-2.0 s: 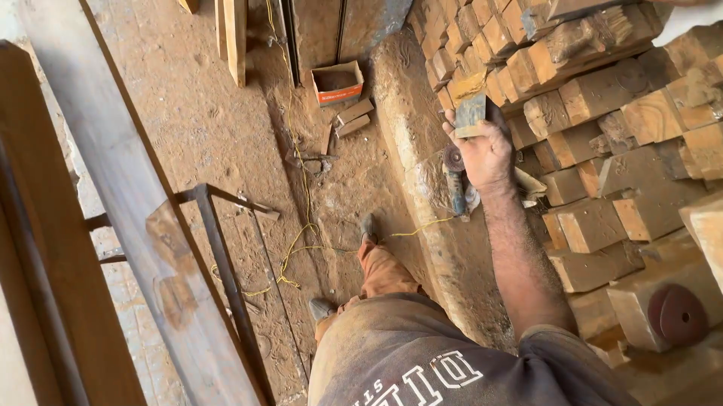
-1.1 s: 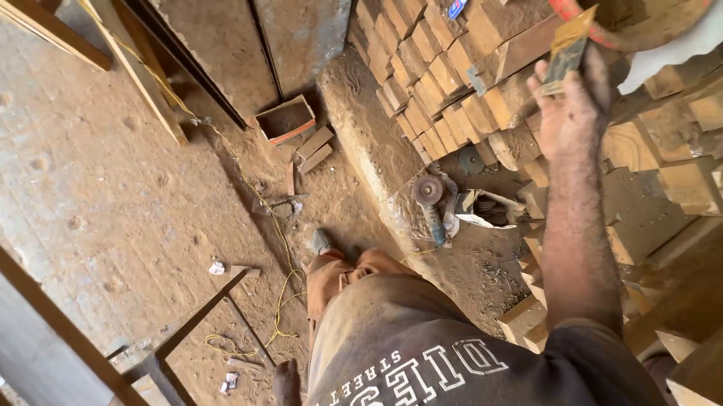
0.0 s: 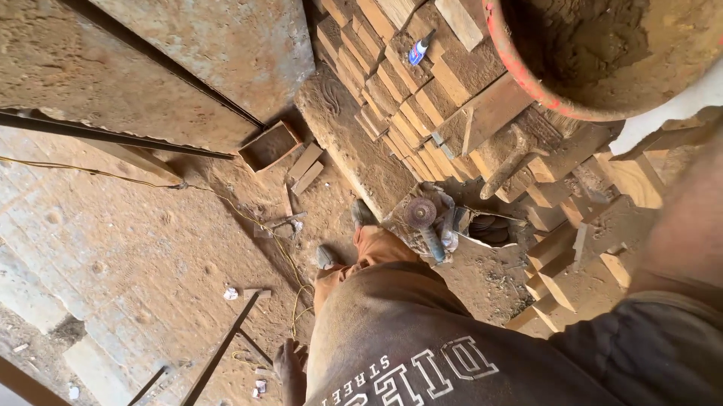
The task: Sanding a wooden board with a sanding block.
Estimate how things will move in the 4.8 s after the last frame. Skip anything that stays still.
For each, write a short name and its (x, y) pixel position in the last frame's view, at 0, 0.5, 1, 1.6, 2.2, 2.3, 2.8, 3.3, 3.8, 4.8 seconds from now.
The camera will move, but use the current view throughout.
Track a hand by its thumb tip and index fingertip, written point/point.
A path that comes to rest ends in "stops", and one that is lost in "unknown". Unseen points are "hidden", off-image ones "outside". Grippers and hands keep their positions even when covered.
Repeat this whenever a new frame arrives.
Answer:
flat metal putty scraper: hidden outside outside outside outside outside outside (489, 62) (338, 197) (205, 240)
left hand: (289, 340)/(296, 341) (291, 321)/(295, 320) (300, 313)/(306, 314) (300, 312)/(305, 312) (306, 309)/(311, 309) (308, 310)/(312, 310) (316, 311)/(321, 312) (332, 297)/(337, 298) (373, 326)/(380, 327) outside

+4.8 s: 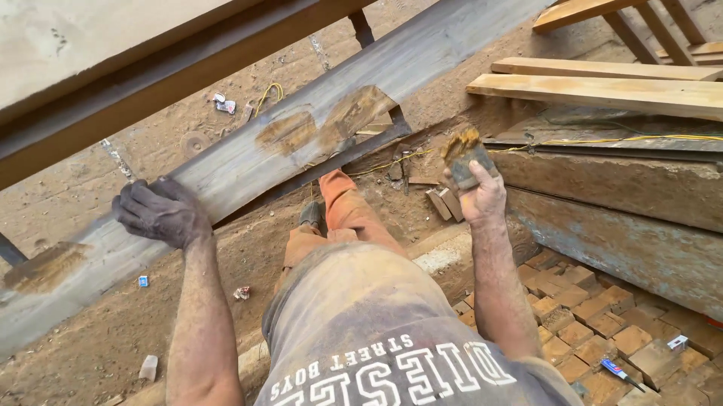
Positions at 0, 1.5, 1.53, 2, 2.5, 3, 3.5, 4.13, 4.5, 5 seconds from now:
flat metal putty scraper: (468, 160) (488, 28) (488, 27) (513, 3) outside outside (563, 18) (542, 25) (449, 107) (434, 137)
long wooden board with filler patches: (316, 126) (320, 116) (319, 116) (316, 119) (321, 124) (321, 126) (319, 120) (323, 124) (313, 117) (363, 124)
left hand: (165, 184)/(145, 184) (157, 225)/(152, 227) (157, 225)/(153, 226) (163, 229)/(156, 228) (160, 232)/(156, 233) (161, 231)/(157, 233) (158, 226)/(155, 230) (176, 218)/(175, 218) (189, 214)/(179, 214) (281, 182)/(227, 172)
right hand: (474, 162)/(474, 150) (495, 23)/(484, 20) (498, 20)/(487, 16) (520, 20)/(511, 22) outside outside (566, 16)/(561, 11) (549, 28)/(537, 28) (468, 96)/(461, 90) (436, 141)/(424, 130)

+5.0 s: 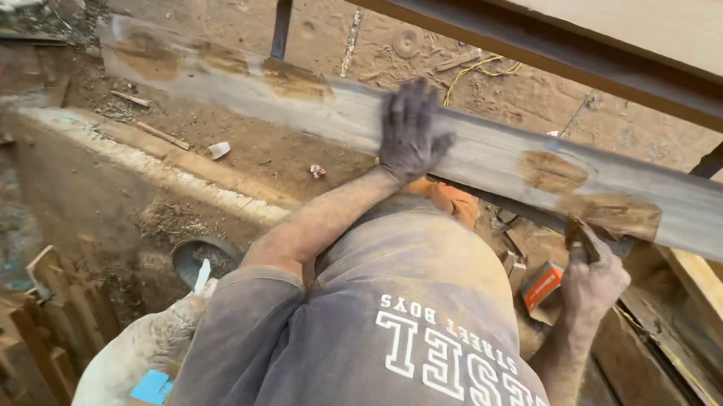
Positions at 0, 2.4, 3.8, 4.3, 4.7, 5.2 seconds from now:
flat metal putty scraper: (582, 239) (463, 110) (400, 150) (404, 101) (354, 103) (388, 171)
long wooden board with filler patches: (582, 189) (520, 153) (634, 111) (583, 89) (607, 118) (576, 82)
left hand: (447, 142)/(430, 92) (290, 46)/(258, 49) (290, 56)/outside (262, 36)/(280, 0) (289, 45)/(301, 21) (295, 17)/outside
right hand: (579, 242)/(580, 227) (462, 113)/(440, 99) (401, 149)/(401, 130) (394, 105)/(400, 95) (357, 116)/(357, 91) (387, 174)/(394, 164)

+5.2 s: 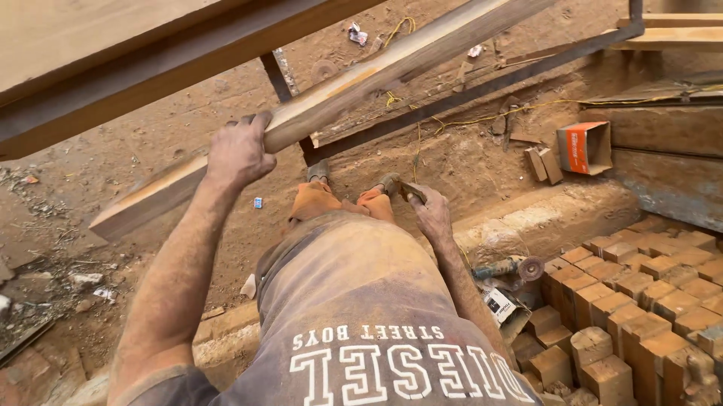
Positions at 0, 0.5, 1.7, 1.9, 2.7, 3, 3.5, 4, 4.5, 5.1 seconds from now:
flat metal putty scraper: (411, 192) (454, 164) (410, 100) (450, 125) (402, 113) (426, 115) (400, 125) (407, 122) (401, 141) (397, 127)
long wooden board with filler patches: (497, 16) (502, 8) outside outside (464, 21) (461, 21) (466, 24) (442, 26) (456, 24) (456, 22)
left hand: (263, 149)/(262, 111) (294, 139)/(271, 92) (281, 144)/(252, 115) (284, 143)/(254, 123) (280, 160)/(256, 136) (270, 165)/(252, 139) (276, 169)/(254, 142) stops
right hand: (412, 195)/(411, 183) (455, 165)/(454, 154) (411, 110)/(404, 91) (447, 130)/(443, 118) (398, 123)/(403, 114) (428, 117)/(437, 100) (397, 129)/(401, 110) (399, 131)/(404, 117) (394, 145)/(401, 131) (398, 130)/(396, 121)

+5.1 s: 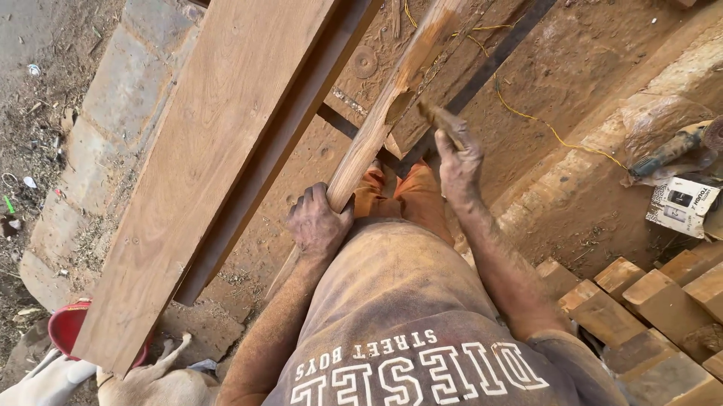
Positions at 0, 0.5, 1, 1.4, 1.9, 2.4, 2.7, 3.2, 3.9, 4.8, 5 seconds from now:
flat metal putty scraper: (441, 122) (454, 126) (426, 126) (468, 87) (449, 133) (395, 175) (417, 157) (398, 163) (401, 154) (368, 226) (396, 173)
long wooden board with filler patches: (443, 17) (446, 23) (446, 26) (443, 24) (443, 28) (439, 41) (433, 42) (429, 48) (422, 124) stops
left hand: (351, 202)/(325, 190) (352, 202)/(326, 194) (351, 204)/(326, 194) (352, 207)/(326, 195) (353, 207)/(328, 197) (353, 206)/(331, 196) (362, 208)/(332, 194) (363, 205)/(335, 186) (348, 310)/(329, 311) (353, 311)/(355, 310) (348, 313)/(350, 315)
right hand: (443, 126)/(438, 115) (452, 127)/(451, 110) (436, 127)/(431, 109) (465, 98)/(464, 83) (449, 136)/(447, 118) (413, 172)/(396, 160) (408, 167)/(401, 154) (403, 159)/(399, 151) (394, 154)/(400, 144) (362, 214)/(355, 207) (392, 172)/(394, 165)

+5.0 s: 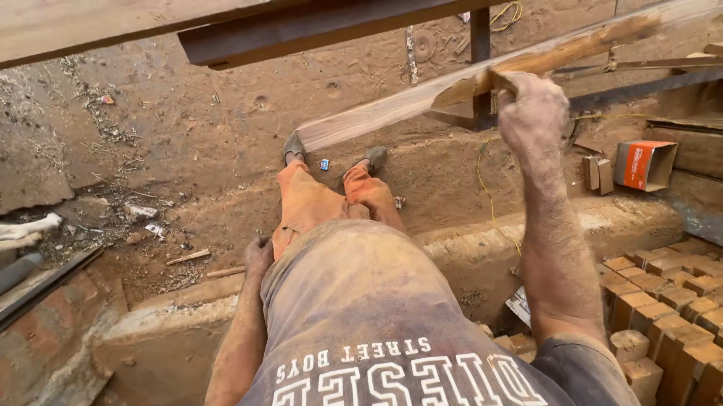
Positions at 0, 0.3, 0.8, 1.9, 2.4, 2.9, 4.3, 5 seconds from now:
flat metal putty scraper: (503, 85) (377, 151) (497, 110) (395, 146) (441, 191) (459, 201) (716, 134) outside
long wooden board with filler patches: (672, 16) (672, 16) (672, 16) (672, 16) (672, 16) (672, 16) (692, 17) (699, 54)
left hand: (272, 234)/(270, 238) (237, 210)/(237, 210) (238, 193)/(237, 195) (245, 195)/(245, 198) (245, 194)/(243, 196) (295, 165)/(291, 168) (596, 71)/(600, 29) (584, 98)/(595, 50)
right hand: (506, 79)/(504, 77) (395, 149)/(392, 138) (492, 113)/(490, 108) (403, 153)/(395, 134) (446, 197)/(439, 183) (459, 210)/(457, 201) (716, 134)/(716, 130) outside

